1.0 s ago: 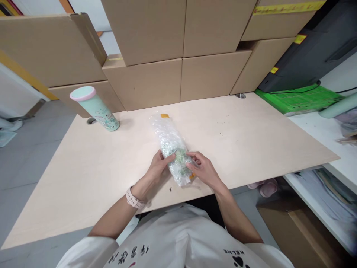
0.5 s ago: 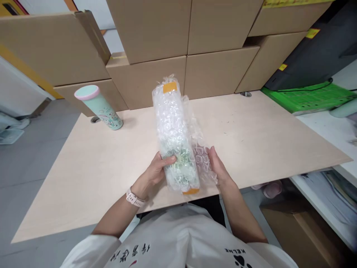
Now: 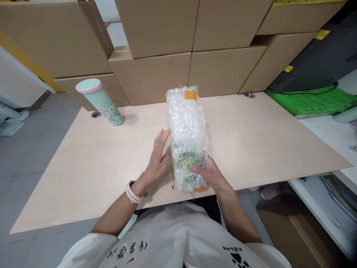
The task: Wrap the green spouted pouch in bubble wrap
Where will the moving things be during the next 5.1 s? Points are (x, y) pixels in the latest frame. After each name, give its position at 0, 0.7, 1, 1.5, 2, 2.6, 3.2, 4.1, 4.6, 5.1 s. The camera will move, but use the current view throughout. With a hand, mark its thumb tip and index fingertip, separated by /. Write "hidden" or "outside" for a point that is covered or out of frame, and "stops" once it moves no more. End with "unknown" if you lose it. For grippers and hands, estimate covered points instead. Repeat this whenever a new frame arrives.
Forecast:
green and white spouted pouch: (187, 163) (186, 171) (183, 156) (172, 147) (172, 148) (174, 150) (176, 144) (178, 144) (186, 147) (178, 147)
clear bubble wrap sheet: (187, 138) (186, 171) (185, 158) (173, 149) (173, 150) (178, 150) (185, 134) (195, 119) (200, 119) (220, 119)
left hand: (177, 153)/(172, 133) (178, 163)/(179, 148) (176, 158)/(178, 141) (172, 150)/(167, 134) (176, 152)/(175, 137) (168, 148)/(164, 137) (156, 140)/(155, 133) (182, 160)/(177, 142) (171, 154)/(167, 134) (174, 152)/(173, 155)
right hand: (189, 166)/(188, 153) (191, 179)/(186, 167) (185, 159)/(188, 146) (178, 148)/(173, 135) (174, 152)/(169, 137) (187, 140)/(187, 143) (199, 129)/(195, 132) (221, 121)/(218, 115) (224, 122)/(218, 124) (259, 115)/(261, 112)

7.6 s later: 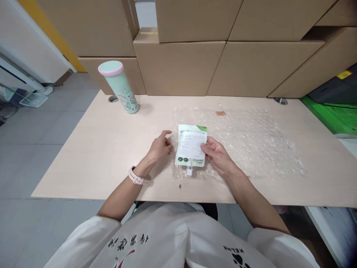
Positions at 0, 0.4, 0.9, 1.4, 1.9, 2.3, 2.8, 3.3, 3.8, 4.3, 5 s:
green and white spouted pouch: (191, 147) (186, 155) (185, 155) (191, 155) (188, 150) (189, 150) (189, 153) (194, 154) (196, 154) (197, 156) (201, 154)
clear bubble wrap sheet: (234, 143) (233, 143) (233, 143) (237, 147) (229, 148) (227, 147) (227, 148) (220, 147) (218, 145) (218, 145) (196, 140)
left hand: (172, 147)/(173, 134) (168, 145)/(172, 134) (169, 145)/(172, 134) (185, 146)/(185, 134) (195, 169)/(206, 168) (192, 170)/(204, 175) (191, 157)/(195, 153) (187, 148)/(185, 137) (198, 169)/(204, 160) (189, 155)/(189, 145) (202, 170)/(207, 156)
right hand: (201, 144)/(198, 142) (192, 151)/(190, 149) (193, 153)/(196, 151) (192, 155)/(189, 152) (204, 157)/(206, 159) (198, 146)/(201, 155) (197, 152)/(196, 157) (194, 152)/(189, 152) (212, 156)/(212, 162) (204, 160)/(199, 142) (202, 157)/(197, 158)

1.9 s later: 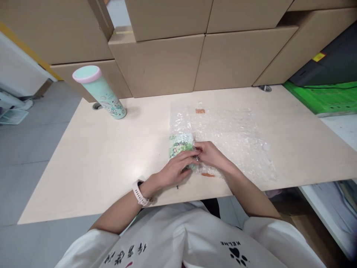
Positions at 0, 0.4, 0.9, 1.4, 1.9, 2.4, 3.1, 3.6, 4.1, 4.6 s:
green and white spouted pouch: (181, 150) (182, 149) (182, 153) (186, 153) (189, 152) (191, 154) (194, 152) (194, 155) stops
clear bubble wrap sheet: (220, 142) (219, 142) (218, 143) (211, 143) (210, 140) (210, 141) (187, 138) (191, 138) stops
left hand: (190, 168)/(200, 165) (187, 169)/(199, 172) (184, 157)/(187, 153) (178, 149)/(176, 138) (193, 167)/(198, 158) (182, 154)/(182, 145) (196, 168)/(199, 154) (198, 175)/(203, 157) stops
right hand: (198, 155)/(200, 157) (190, 144)/(195, 153) (190, 151)/(190, 155) (186, 151)/(182, 152) (205, 152)/(206, 158) (197, 157)/(191, 140) (196, 155)/(191, 156) (198, 142)/(197, 138) (209, 138)/(216, 141) (212, 144)/(221, 149)

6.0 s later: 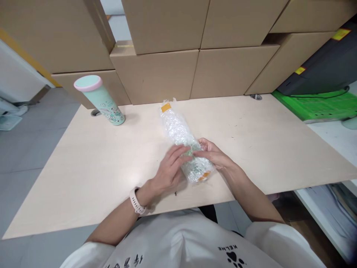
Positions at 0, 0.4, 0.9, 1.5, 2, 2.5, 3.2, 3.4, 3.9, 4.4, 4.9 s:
green and white spouted pouch: (194, 159) (193, 169) (189, 159) (181, 153) (178, 151) (179, 154) (183, 156) (184, 162) (178, 151) (171, 145) (168, 147)
clear bubble wrap sheet: (186, 142) (183, 155) (190, 160) (181, 154) (179, 152) (180, 155) (182, 147) (186, 147) (194, 131) (203, 123) (196, 135)
left hand: (179, 166)/(193, 156) (174, 158)/(181, 140) (185, 167)/(183, 144) (182, 158)/(176, 137) (192, 166)/(184, 141) (173, 151)/(167, 139) (176, 157)/(172, 143) (175, 150)/(177, 140) (179, 158)/(176, 142) (169, 155)/(163, 135) (177, 158)/(172, 143)
right hand: (192, 154)/(196, 146) (199, 167)/(197, 155) (195, 154)/(200, 146) (185, 155)/(180, 138) (184, 154)/(179, 139) (185, 152)/(191, 135) (196, 142)/(194, 133) (194, 147)/(187, 135) (219, 133)/(217, 122) (233, 129)/(233, 119) (218, 137)/(213, 130)

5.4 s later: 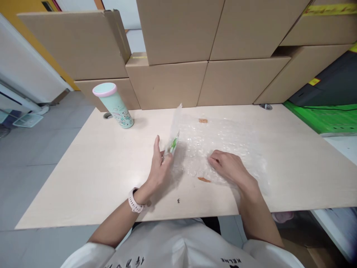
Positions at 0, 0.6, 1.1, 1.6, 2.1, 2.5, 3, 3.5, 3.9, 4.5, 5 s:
green and white spouted pouch: (172, 150) (177, 154) (176, 155) (184, 161) (184, 161) (160, 161) (174, 161) (176, 160) (174, 163) (176, 162) (182, 162)
clear bubble wrap sheet: (215, 150) (224, 149) (221, 151) (219, 149) (217, 150) (203, 148) (213, 146) (215, 150) (214, 147) (214, 145) (220, 151)
left hand: (172, 155)/(161, 136) (173, 159)/(176, 151) (162, 149)/(157, 142) (179, 156)/(184, 153) (177, 153)/(178, 149) (146, 140)/(143, 133) (164, 152)/(164, 146) (159, 147)/(159, 141) (158, 152)/(159, 144) (162, 152)/(160, 144) (181, 160)/(184, 153)
right hand: (212, 157)/(213, 167) (188, 165)/(182, 156) (184, 170)/(182, 158) (191, 159)/(181, 164) (190, 159)/(183, 148) (175, 183)/(168, 169) (190, 159)/(190, 164) (177, 160)/(177, 157) (177, 165)/(179, 151) (185, 163)/(180, 156) (187, 157)/(180, 158)

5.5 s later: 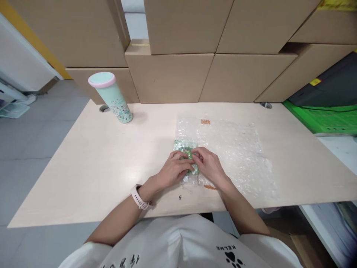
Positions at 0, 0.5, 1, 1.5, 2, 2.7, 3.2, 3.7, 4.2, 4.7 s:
green and white spouted pouch: (187, 157) (183, 154) (197, 155) (196, 157) (190, 160) (192, 159) (190, 159) (189, 159) (193, 171) (188, 171)
clear bubble wrap sheet: (223, 154) (221, 156) (220, 152) (218, 152) (190, 149) (195, 148) (193, 145) (191, 145) (189, 162) (189, 174)
left hand: (188, 168)/(194, 172) (181, 154)/(177, 141) (197, 177)/(201, 164) (188, 161)/(186, 151) (191, 168)/(195, 154) (197, 177)/(203, 164) (197, 176)/(204, 166) (197, 176)/(200, 173) (166, 151)/(182, 135) (180, 163)/(184, 142)
right hand: (195, 155)/(192, 154) (192, 158)/(185, 154) (210, 163)/(208, 169) (204, 156)/(204, 155) (190, 169)/(185, 168) (208, 151)/(215, 158) (200, 154)/(192, 153) (198, 154)/(201, 157) (202, 167)/(197, 157) (201, 171)/(200, 159)

